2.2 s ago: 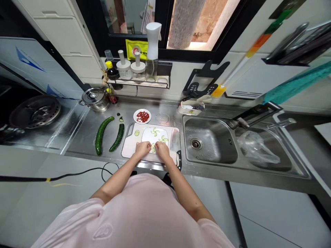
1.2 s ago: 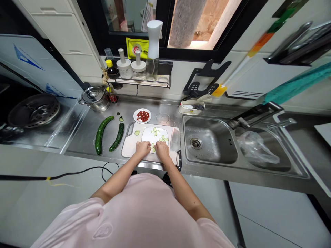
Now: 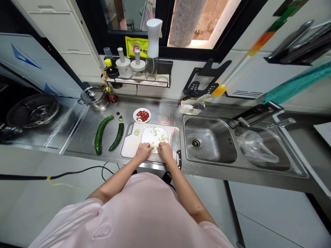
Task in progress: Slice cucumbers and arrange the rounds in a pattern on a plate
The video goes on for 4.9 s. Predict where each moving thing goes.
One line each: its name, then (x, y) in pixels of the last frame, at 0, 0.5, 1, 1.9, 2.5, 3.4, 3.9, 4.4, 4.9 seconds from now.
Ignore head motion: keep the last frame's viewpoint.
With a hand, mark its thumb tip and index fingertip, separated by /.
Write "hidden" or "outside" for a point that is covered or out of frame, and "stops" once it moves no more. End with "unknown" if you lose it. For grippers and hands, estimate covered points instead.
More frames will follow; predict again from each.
left hand: (151, 150)/(154, 149) (150, 149)/(153, 147) (151, 147)/(151, 147) (150, 150)/(154, 149) (150, 150)/(153, 149) (133, 137)/(133, 134) (136, 134)/(134, 132) (135, 134)/(135, 132) (141, 132)/(140, 130)
right hand: (158, 148)/(160, 147) (159, 147)/(158, 147) (156, 147)/(156, 147) (158, 147)/(158, 148) (158, 147)/(158, 146) (171, 147)/(169, 145) (169, 149)/(167, 146) (168, 148)/(166, 146) (166, 145)/(164, 143)

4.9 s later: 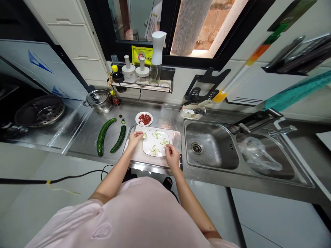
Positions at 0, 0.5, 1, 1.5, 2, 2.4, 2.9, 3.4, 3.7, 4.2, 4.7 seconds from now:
thin cucumber slice: (144, 136) (152, 137) (153, 137) (153, 137) (153, 135) (152, 134) (151, 134) (148, 138) (147, 138) stops
left hand: (143, 135)/(142, 133) (151, 136)/(150, 133) (151, 135)/(151, 133) (152, 136)/(154, 134) (153, 137)/(151, 130) (152, 137)/(151, 130) (151, 137)/(151, 131) (148, 139)/(148, 135) stops
right hand: (167, 148)/(166, 146) (158, 138)/(158, 136) (156, 137)/(155, 138) (156, 137)/(155, 138) (156, 138)/(154, 138) (154, 138)/(153, 140) (152, 138)/(152, 139) (150, 140)/(149, 142) stops

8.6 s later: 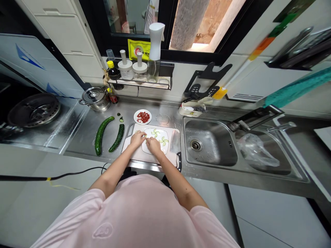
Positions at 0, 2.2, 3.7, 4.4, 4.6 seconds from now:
right hand: (148, 142)/(147, 140) (164, 146)/(162, 145) (156, 133)/(155, 136) (154, 135)/(155, 137) (154, 136)/(156, 138)

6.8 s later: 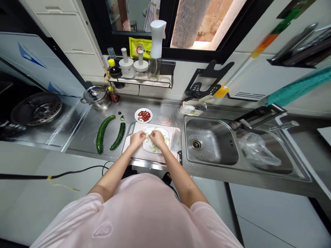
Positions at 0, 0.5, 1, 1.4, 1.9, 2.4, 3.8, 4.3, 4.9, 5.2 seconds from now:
left hand: (145, 137)/(145, 135) (144, 137)/(145, 136) (144, 137)/(145, 136) (144, 137)/(145, 136) (145, 140)/(147, 138) (146, 141)/(149, 139) (144, 136)/(146, 135) (146, 136)/(147, 134) (145, 134)/(145, 132) (140, 127)/(140, 125)
right hand: (150, 135)/(151, 136) (149, 136)/(150, 137) (149, 136)/(150, 136) (149, 136)/(150, 135) (151, 138)/(152, 137) (151, 138)/(151, 138) (149, 142)/(149, 141) (149, 142)/(149, 141) (150, 140)/(150, 139) (154, 141)/(153, 140)

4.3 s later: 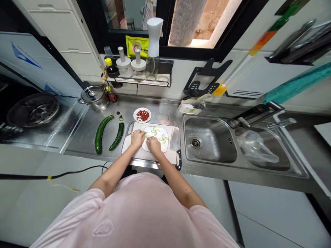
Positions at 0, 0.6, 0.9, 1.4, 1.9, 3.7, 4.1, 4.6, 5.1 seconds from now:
small red chili piece: hidden hidden hidden hidden hidden (146, 119) (154, 122) (155, 124) hidden
left hand: (144, 136)/(146, 133) (144, 134)/(144, 132) (139, 127)/(139, 125) (137, 118)/(139, 116) (140, 117)/(141, 117) (148, 119)/(147, 118) (154, 125)/(155, 122) (154, 125)/(156, 122) (151, 131)/(153, 131)
right hand: (148, 142)/(148, 140) (149, 140)/(149, 139) (153, 141)/(152, 140) (158, 142)/(157, 142) (160, 142)/(159, 141) (159, 127)/(157, 127) (156, 125)/(154, 125) (156, 127)/(155, 128) (158, 130)/(158, 131)

